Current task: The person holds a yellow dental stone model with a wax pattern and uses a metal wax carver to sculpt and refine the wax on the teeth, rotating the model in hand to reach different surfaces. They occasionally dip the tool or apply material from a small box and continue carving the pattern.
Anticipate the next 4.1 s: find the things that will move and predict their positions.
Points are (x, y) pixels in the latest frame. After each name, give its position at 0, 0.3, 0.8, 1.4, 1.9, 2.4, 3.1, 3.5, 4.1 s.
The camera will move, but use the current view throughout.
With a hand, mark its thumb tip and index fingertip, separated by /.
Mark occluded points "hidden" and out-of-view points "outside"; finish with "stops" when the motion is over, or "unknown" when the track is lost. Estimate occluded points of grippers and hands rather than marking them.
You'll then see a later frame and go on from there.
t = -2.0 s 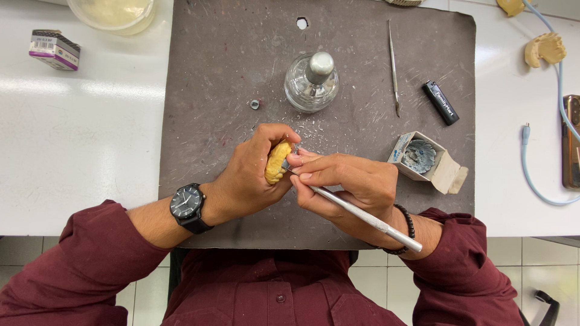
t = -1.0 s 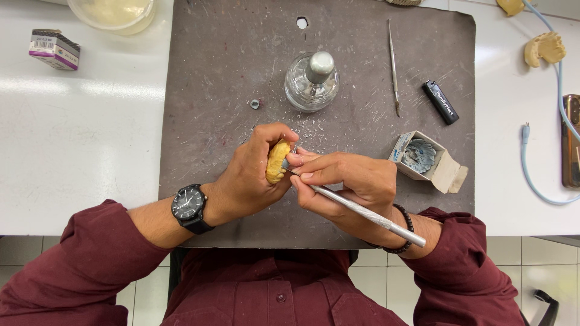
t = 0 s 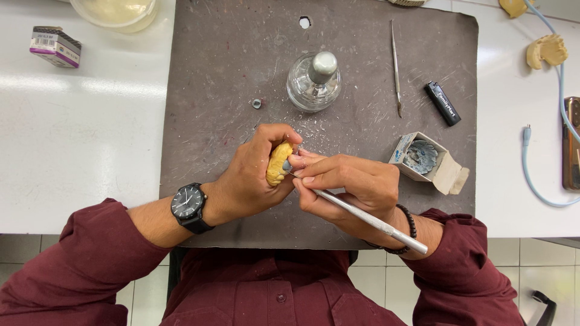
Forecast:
yellow dental model with blue wax tooth: (278, 163) (278, 163) (286, 164) (299, 163) (294, 160) stops
silver-handled craft knife: (361, 214) (360, 212) (405, 61) (349, 79) stops
thin double-ended metal wax carver: (396, 69) (396, 69) (396, 69) (404, 65) (430, 172) (385, 214) (379, 213) stops
left hand: (305, 174)/(293, 137) (304, 174)/(293, 135) (315, 173)/(310, 144) (322, 174)/(333, 153) (317, 161)/(319, 133) (306, 159)/(309, 128) stops
right hand: (298, 180)/(308, 178) (297, 180)/(309, 178) (392, 75)/(401, 94) (413, 99)/(416, 84) (356, 150)/(362, 141) (312, 168)/(335, 170) (309, 173)/(328, 172) stops

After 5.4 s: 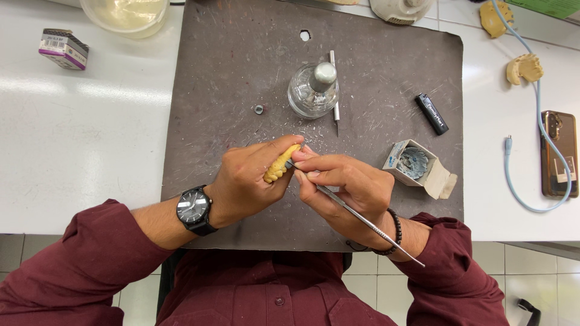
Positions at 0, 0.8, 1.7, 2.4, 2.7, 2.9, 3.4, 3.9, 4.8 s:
yellow dental model with blue wax tooth: (282, 163) (282, 162) (285, 139) (287, 148) (284, 154) stops
thin double-ended metal wax carver: (357, 215) (358, 215) (431, 166) (382, 155) (380, 169) (376, 174) stops
left hand: (294, 162)/(299, 136) (294, 163)/(299, 136) (305, 149)/(312, 140) (305, 160)/(315, 150) (306, 166)/(310, 152) (304, 167)/(308, 153) stops
right hand: (296, 175)/(314, 176) (296, 177)/(314, 177) (397, 133)/(362, 121) (321, 145)/(320, 134) (313, 159)/(326, 158) (310, 160)/(323, 162) (308, 160)/(322, 164) (308, 161)/(322, 163) (308, 165)/(323, 167)

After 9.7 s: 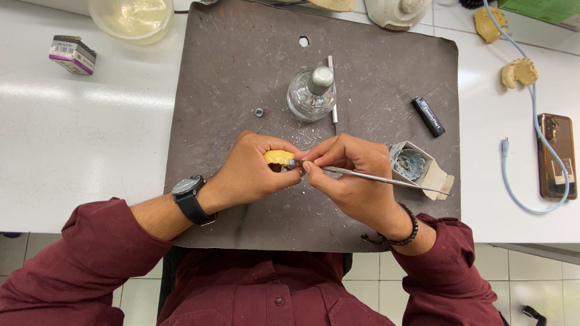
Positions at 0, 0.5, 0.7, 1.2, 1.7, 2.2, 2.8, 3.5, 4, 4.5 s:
yellow dental model with blue wax tooth: (280, 158) (279, 159) (280, 160) (281, 165) (283, 154) (289, 153) (285, 159) (288, 164) stops
thin double-ended metal wax carver: (372, 177) (370, 178) (373, 177) (373, 175) (391, 166) (382, 165) (378, 165) (381, 196) (379, 193) (384, 186)
left hand: (301, 172)/(303, 158) (301, 173)/(301, 160) (300, 175)/(302, 161) (301, 176)/(303, 161) (304, 169)/(308, 164) (311, 166)/(313, 156) (311, 171)/(305, 160) (306, 173)/(309, 134) (299, 176)/(307, 139) (297, 169)/(310, 140)
right hand: (305, 164)/(320, 166) (305, 168)/(319, 168) (308, 166)/(322, 168) (306, 170)/(318, 171) (323, 159)/(337, 158) (320, 156)/(334, 154) (314, 162)/(327, 159) (318, 170)/(338, 170) (312, 169)/(331, 169) (315, 167)/(333, 169)

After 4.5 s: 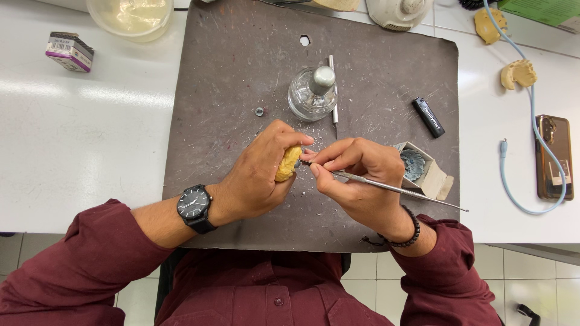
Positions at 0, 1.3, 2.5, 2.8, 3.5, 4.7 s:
left hand: (295, 168)/(309, 139) (307, 177)/(294, 144) stops

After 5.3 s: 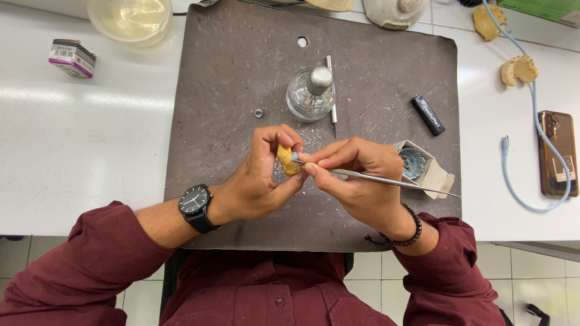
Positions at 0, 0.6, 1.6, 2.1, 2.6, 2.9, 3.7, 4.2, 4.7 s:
yellow dental model with blue wax tooth: (288, 160) (289, 161) (288, 162) (283, 160) (273, 156) (274, 152) (277, 155) (279, 114) (282, 35)
thin double-ended metal wax carver: (377, 179) (379, 176) (378, 180) (422, 159) (357, 214) (365, 213) (388, 162) (420, 114) outside
left hand: (305, 176)/(289, 143) (304, 175)/(292, 143) (305, 177)/(291, 143) (289, 175)/(302, 121) (275, 169)/(285, 112) (270, 165)/(292, 126) (266, 147)/(295, 145) (284, 120)/(303, 111) (304, 55)/(307, 38)
right hand: (313, 165)/(325, 164) (314, 164)/(327, 162) (314, 165)/(325, 163) (363, 135)/(344, 123) (324, 170)/(294, 154) (328, 168)/(304, 164) (349, 125)/(343, 129) (367, 88)/(365, 77) outside

